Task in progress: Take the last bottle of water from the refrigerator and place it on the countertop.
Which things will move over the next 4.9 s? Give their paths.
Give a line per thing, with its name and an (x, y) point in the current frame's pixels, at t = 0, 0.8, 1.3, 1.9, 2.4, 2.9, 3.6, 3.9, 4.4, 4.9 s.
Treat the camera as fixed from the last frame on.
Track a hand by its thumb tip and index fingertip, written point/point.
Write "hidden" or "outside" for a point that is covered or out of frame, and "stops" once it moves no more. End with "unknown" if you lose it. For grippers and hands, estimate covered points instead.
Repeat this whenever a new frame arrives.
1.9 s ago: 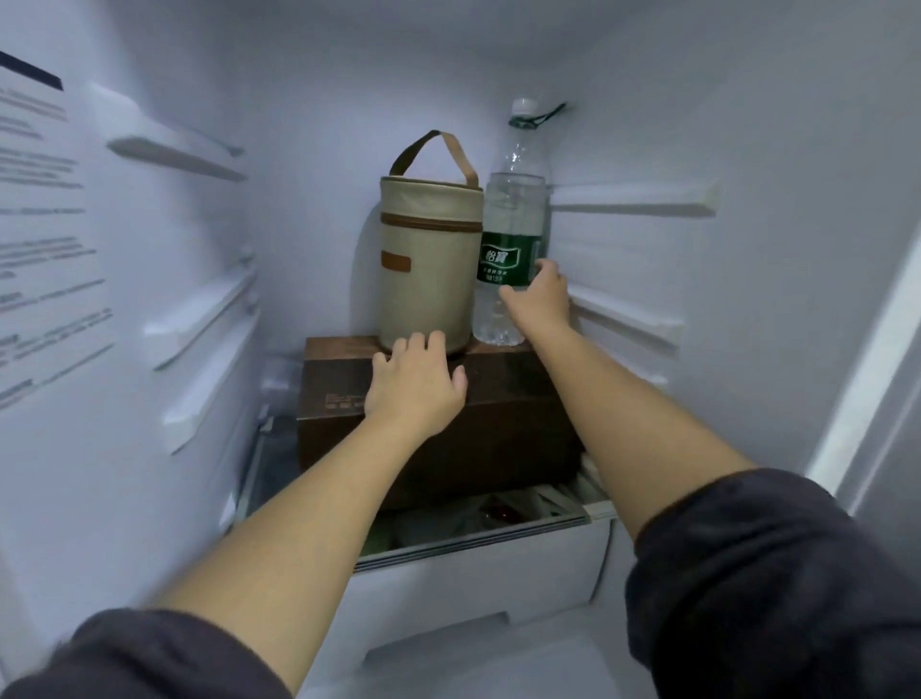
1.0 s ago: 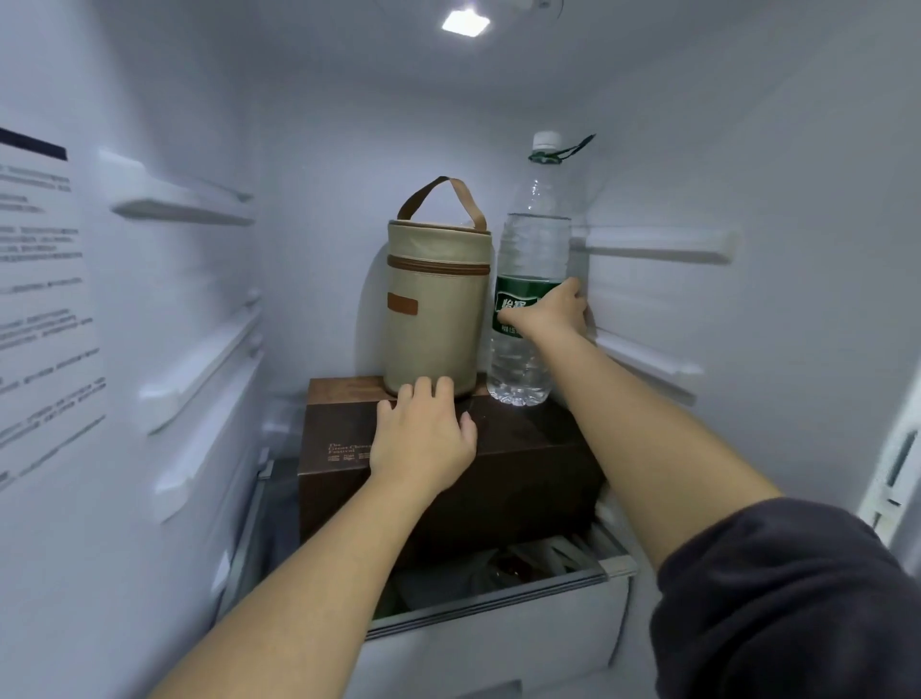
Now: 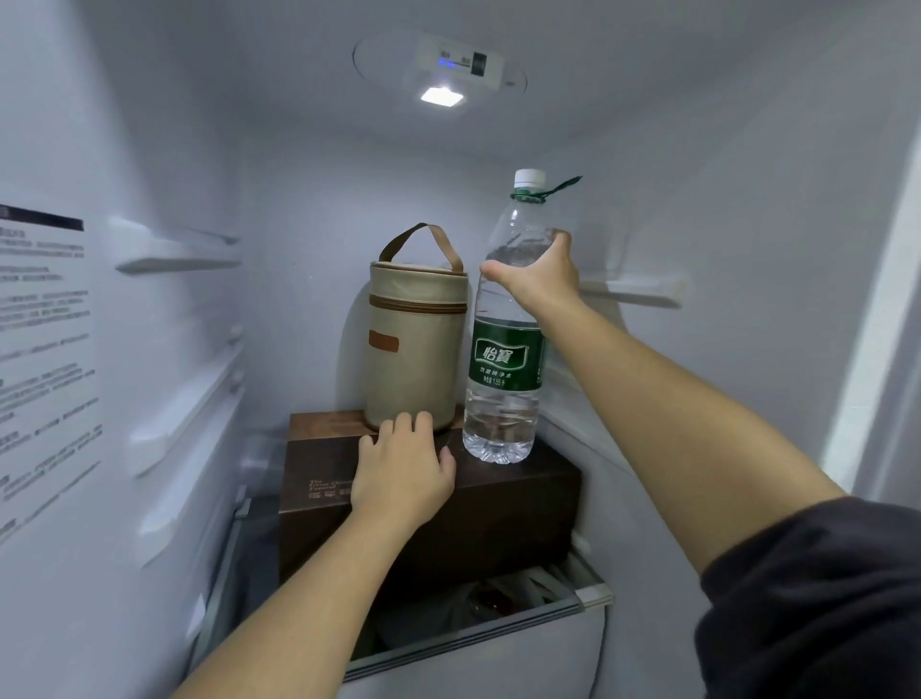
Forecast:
large clear water bottle with green label: (511, 321) (513, 328) (512, 326) (556, 330) (701, 390) hidden hidden hidden hidden hidden
left hand: (446, 437)/(428, 415) (550, 424)/(483, 353) (548, 422)/(487, 360) (561, 447)/(518, 369) (623, 523)/(574, 409) outside unknown
right hand: (480, 260)/(543, 234) (481, 264)/(537, 235) (491, 192)/(510, 202) (567, 194)/(561, 197) (782, 245)/(800, 245) unknown

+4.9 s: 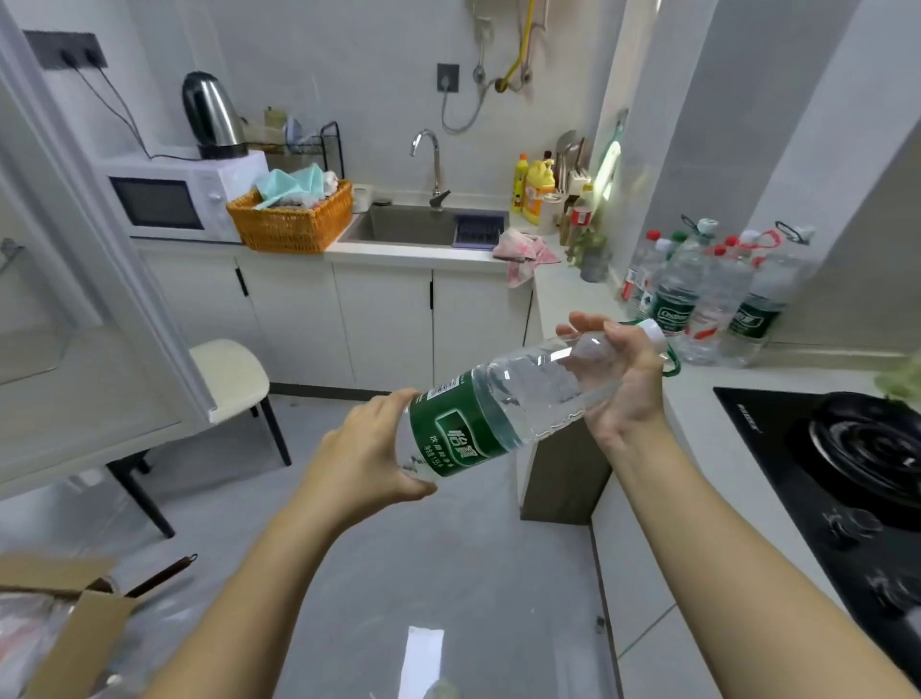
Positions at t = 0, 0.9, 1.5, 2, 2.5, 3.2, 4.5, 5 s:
large clear water bottle with green label: (521, 399) (598, 273) (627, 245) (612, 246) (610, 238) (622, 240) (621, 253) (625, 251)
left hand: (433, 484)/(421, 389) (542, 340)/(538, 289) (598, 318)/(582, 285) (604, 321)/(593, 297) (611, 298)/(602, 283) (615, 305)/(608, 285) (607, 300)/(603, 283) (621, 301)/(603, 290)
right hand: (597, 329)/(572, 322) (651, 246)/(637, 245) (643, 214)/(637, 223) (609, 231)/(611, 225) (613, 222)/(618, 229) (628, 213)/(633, 219) (664, 249)/(657, 247) (664, 251)/(662, 246)

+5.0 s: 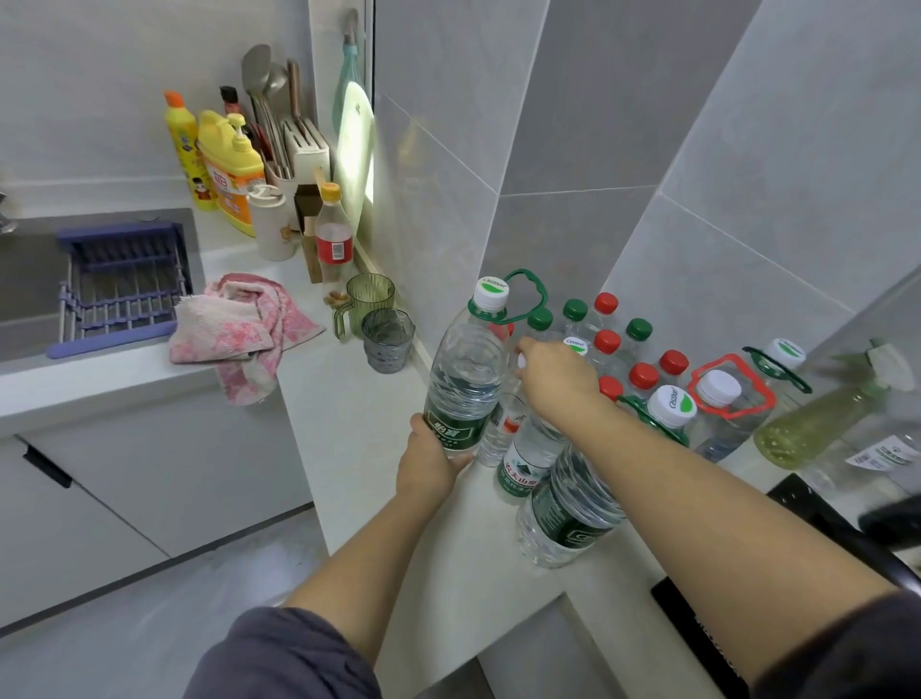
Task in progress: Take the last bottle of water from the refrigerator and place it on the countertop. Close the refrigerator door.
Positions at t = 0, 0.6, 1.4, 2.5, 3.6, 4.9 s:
left hand: (473, 453)/(431, 427) (457, 466)/(425, 432) (472, 496)/(480, 494) outside unknown
right hand: (538, 374)/(526, 354) (554, 414)/(553, 393) (556, 411)/(553, 390) (401, 550)/(395, 506) unknown

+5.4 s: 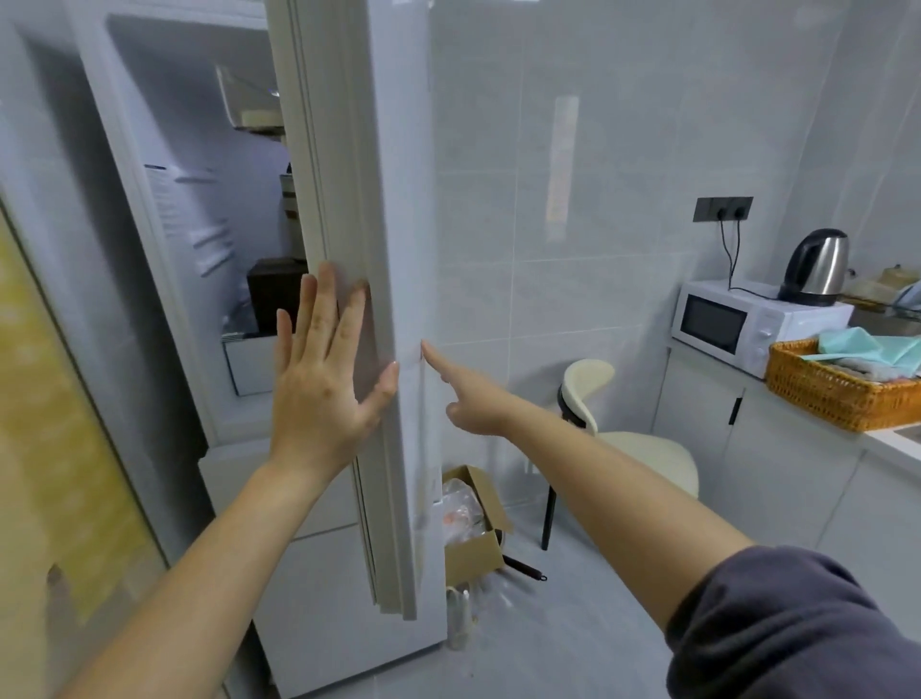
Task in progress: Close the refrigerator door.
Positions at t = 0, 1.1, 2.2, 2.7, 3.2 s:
white refrigerator door: (367, 245) (281, 220) (270, 206) stops
left hand: (390, 355)/(347, 280) (174, 332)/(138, 298) (133, 287)/(119, 260) (143, 280)/(131, 254) (202, 306)/(162, 258)
right hand: (464, 406)/(424, 342) (316, 358)/(320, 270) (269, 322)/(268, 254) stops

